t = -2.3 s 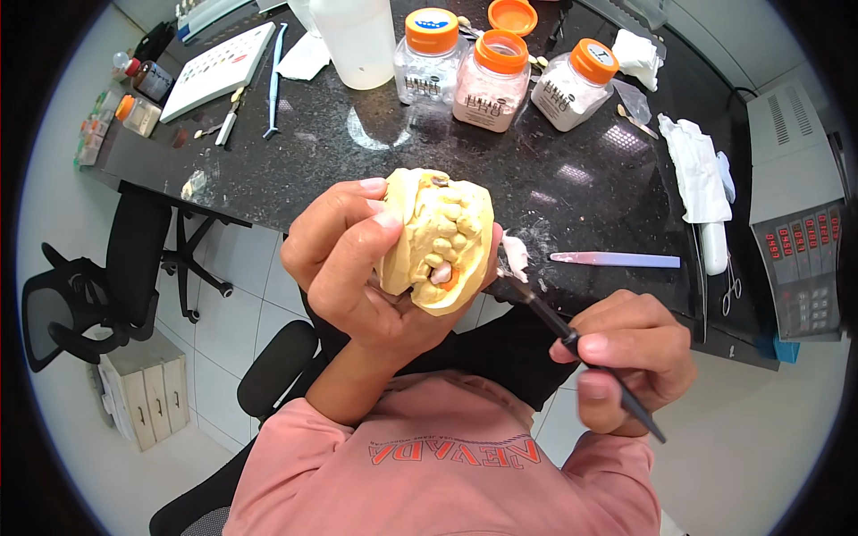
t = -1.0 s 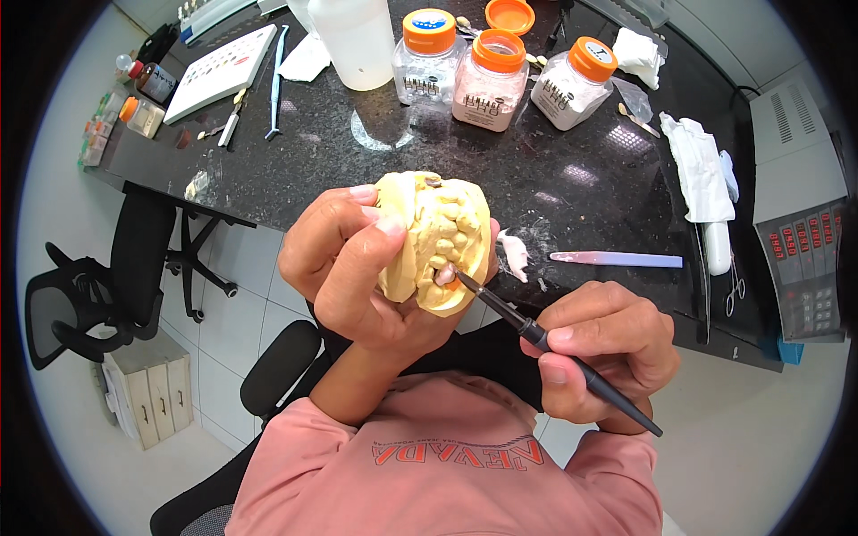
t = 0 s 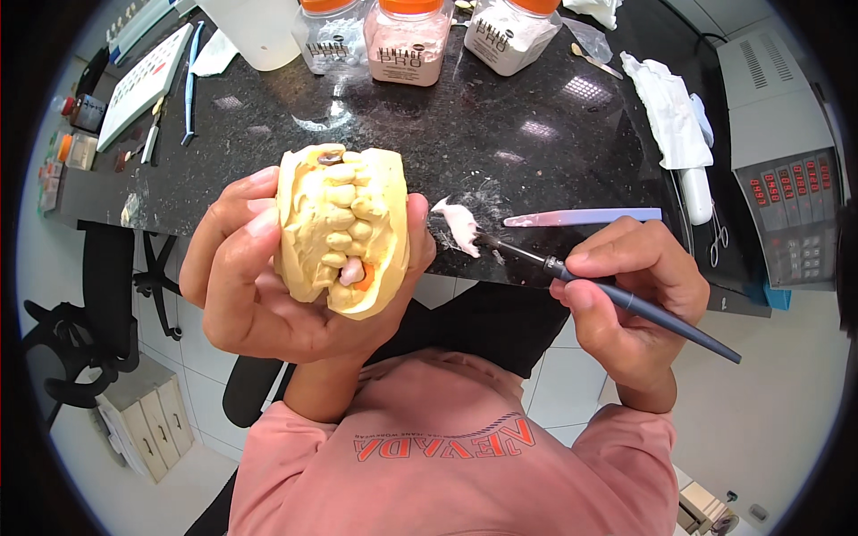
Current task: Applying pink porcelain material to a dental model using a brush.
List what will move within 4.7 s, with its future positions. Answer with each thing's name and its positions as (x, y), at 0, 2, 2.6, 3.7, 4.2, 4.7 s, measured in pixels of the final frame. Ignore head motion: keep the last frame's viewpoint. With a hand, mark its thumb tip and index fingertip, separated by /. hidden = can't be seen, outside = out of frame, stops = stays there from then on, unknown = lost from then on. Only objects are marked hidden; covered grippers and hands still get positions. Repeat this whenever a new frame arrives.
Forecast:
yellow dental model: (343, 228) (362, 225) stops
dark-handled porcelain brush: (606, 292) (533, 323) (534, 324) (542, 318) (543, 325) (543, 326)
left hand: (425, 194)/(245, 218) (426, 198)/(284, 207) (425, 199)/(280, 207) (437, 205)/(287, 212) unknown
right hand: (561, 287)/(574, 261) (509, 330)/(533, 307) (513, 331)/(536, 306) (526, 329)/(542, 301) stops

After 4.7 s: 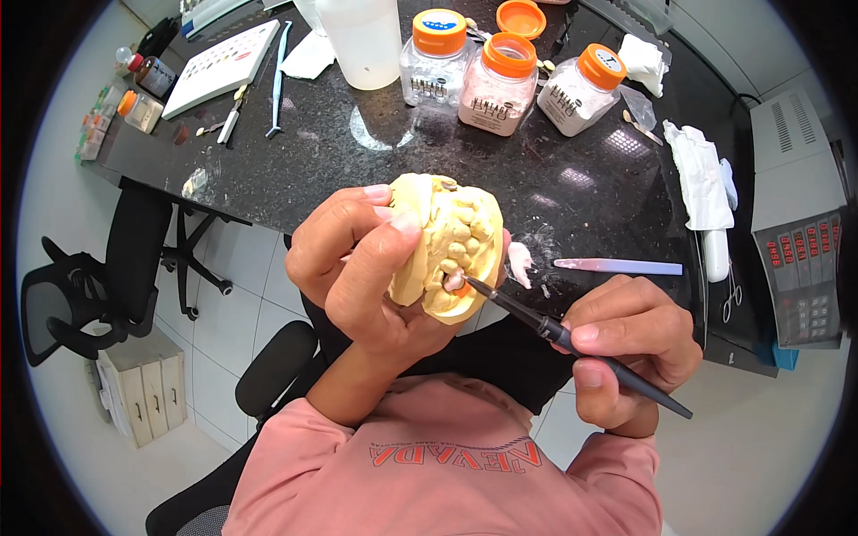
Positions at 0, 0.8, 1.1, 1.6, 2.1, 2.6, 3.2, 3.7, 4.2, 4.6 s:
yellow dental model: (446, 245) (433, 245) (430, 238) (465, 234) (459, 259) (449, 261) (468, 236) (458, 255) (431, 215) (432, 219)
dark-handled porcelain brush: (578, 346) (607, 353) (728, 242) (750, 253) (619, 309) (604, 308) (769, 242) (689, 261) (631, 330) (621, 329)
large white tissue: (700, 176) (700, 176) (701, 177) (725, 165) (504, 199) (500, 198) (696, 186) (670, 195) stops
lavender mixing spatula: (618, 265) (618, 265) (618, 265) (618, 265) (618, 265) (618, 265) (618, 265) (615, 255) (605, 230) (605, 230)
left hand: (495, 235)/(398, 218) (483, 227)/(388, 212) (475, 222)/(389, 199) (510, 225)/(428, 195) (513, 240)/(436, 204) (511, 243)/(432, 203) (511, 239)/(432, 188) (516, 279)/(425, 183) (471, 219)/(388, 159) (478, 219)/(387, 162)
right hand: (559, 351)/(579, 328) (609, 374)/(637, 339) (696, 210)/(722, 187) (721, 201)/(730, 194) (523, 286)/(521, 255) (523, 285)/(512, 256) (754, 175)/(752, 180) (596, 274)/(636, 184) (601, 315)/(611, 293) (580, 313)/(597, 300)

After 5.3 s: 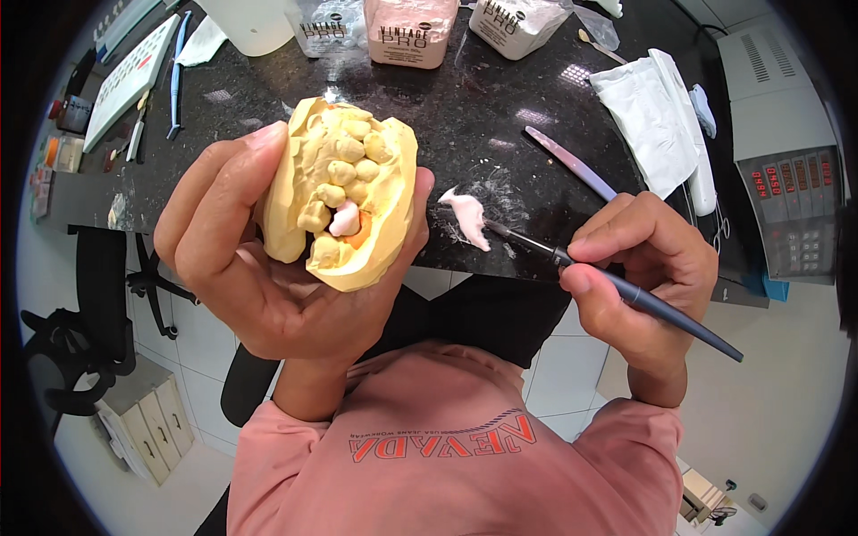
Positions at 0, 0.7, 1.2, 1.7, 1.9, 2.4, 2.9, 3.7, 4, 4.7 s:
yellow dental model: (341, 192) (363, 193) (367, 189) (367, 191) (367, 191) (366, 192) (366, 192) hidden hidden (341, 194)
dark-handled porcelain brush: (611, 281) (546, 332) (530, 320) (531, 318) (530, 315) (530, 315) (533, 316) (541, 318) (539, 317) (632, 281)
left hand: (409, 177)/(253, 133) (414, 185)/(282, 148) (422, 189)/(292, 150) (424, 185)/(290, 150) unknown
right hand: (563, 275)/(581, 254) (511, 352)/(554, 324) (500, 334)/(534, 309) (504, 333)/(538, 306) (499, 324)/(529, 301) (499, 327)/(531, 306) (506, 329)/(534, 305) (517, 333)/(545, 308) (511, 327)/(534, 302) (586, 281)/(597, 241)

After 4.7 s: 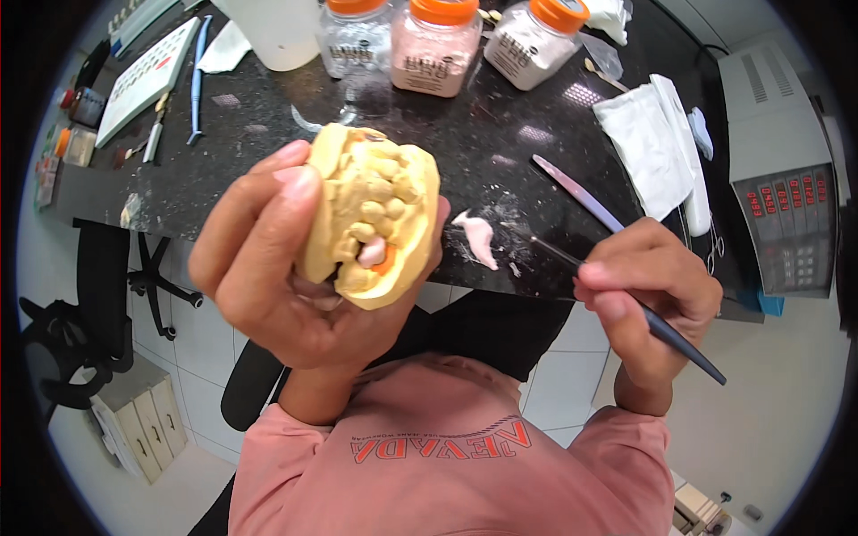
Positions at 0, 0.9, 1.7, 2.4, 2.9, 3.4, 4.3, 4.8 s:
yellow dental model: (370, 213) hidden (390, 213) (396, 211) (395, 211) (392, 212) (385, 214) (366, 219)
dark-handled porcelain brush: (627, 300) (605, 303) (529, 347) (530, 342) (527, 340) (526, 339) (631, 314) (604, 325)
right hand: (585, 299)/(597, 263) (566, 295)/(578, 275) (509, 365)/(540, 350) (515, 358)/(542, 340) (510, 357)/(538, 337) (511, 357)/(537, 337) (581, 316)/(607, 265) (560, 312)/(572, 294)

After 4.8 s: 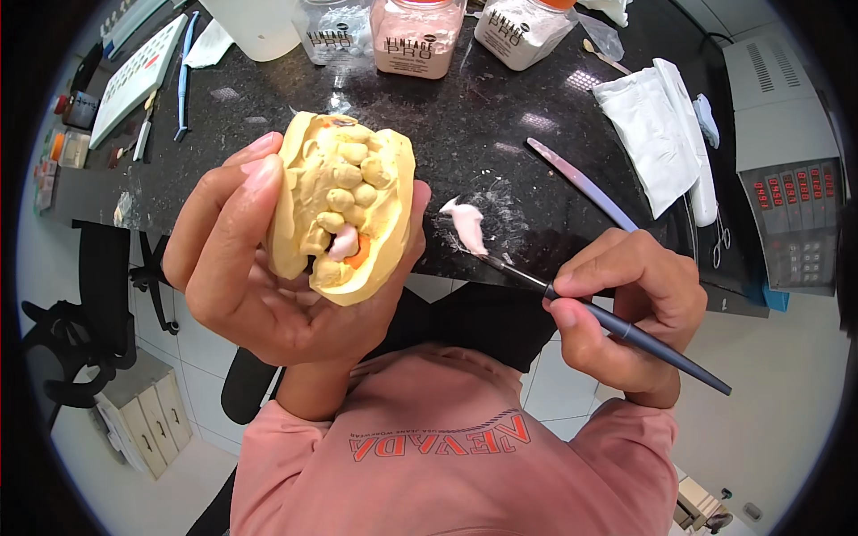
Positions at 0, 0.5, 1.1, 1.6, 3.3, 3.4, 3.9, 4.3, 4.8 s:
yellow dental model: (341, 205) (342, 200) (358, 198) (367, 195) stops
dark-handled porcelain brush: (603, 316) (611, 312) (586, 333) (521, 341) stops
left hand: (407, 182)/(244, 164) (400, 178)/(243, 159) (424, 193)/(274, 173) (420, 192)/(292, 161) (425, 194)/(305, 162) stops
right hand: (556, 302)/(568, 282) (563, 295)/(572, 278) (539, 356)/(574, 316) (485, 346)/(539, 325) (484, 331)/(526, 313) (489, 331)/(530, 311) (482, 337)/(522, 313) (482, 331)/(524, 314) (486, 337)/(527, 318)

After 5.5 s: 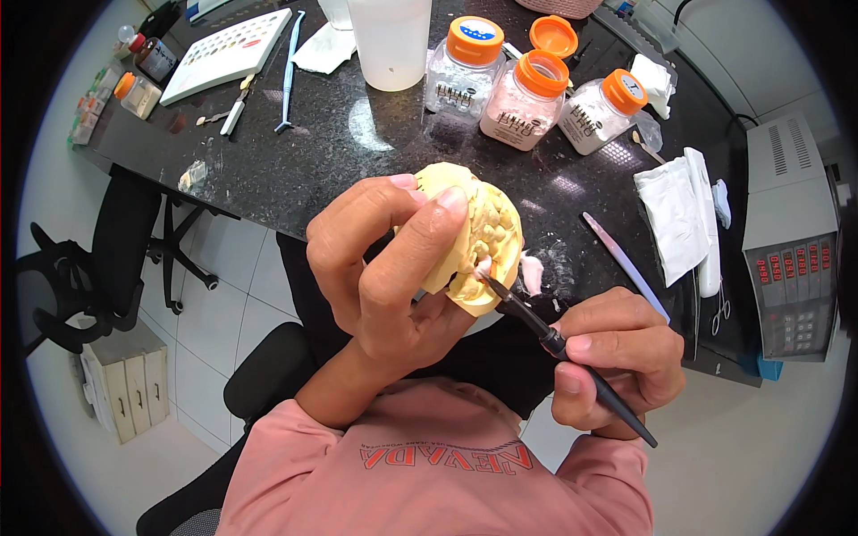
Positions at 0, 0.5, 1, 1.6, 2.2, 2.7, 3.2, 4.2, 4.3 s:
yellow dental model: (472, 237) (469, 238) (466, 239) (473, 237) (439, 182) (439, 181) (469, 241) (473, 254) (477, 253)
dark-handled porcelain brush: (568, 358) (568, 360) (594, 370) (714, 269) (591, 315) (591, 330) (741, 340) (574, 305) (573, 299)
large white tissue: (673, 217) (673, 217) (673, 217) (694, 194) (476, 235) (474, 242) (751, 199) (713, 236) (713, 236)
right hand: (538, 355)/(578, 340) (537, 357)/(574, 341) (554, 369)/(599, 346) (694, 224)/(704, 208) (496, 322)/(497, 268) (520, 319)/(514, 269) (787, 258)/(789, 247) (408, 337)/(545, 222) (405, 330)/(540, 214)

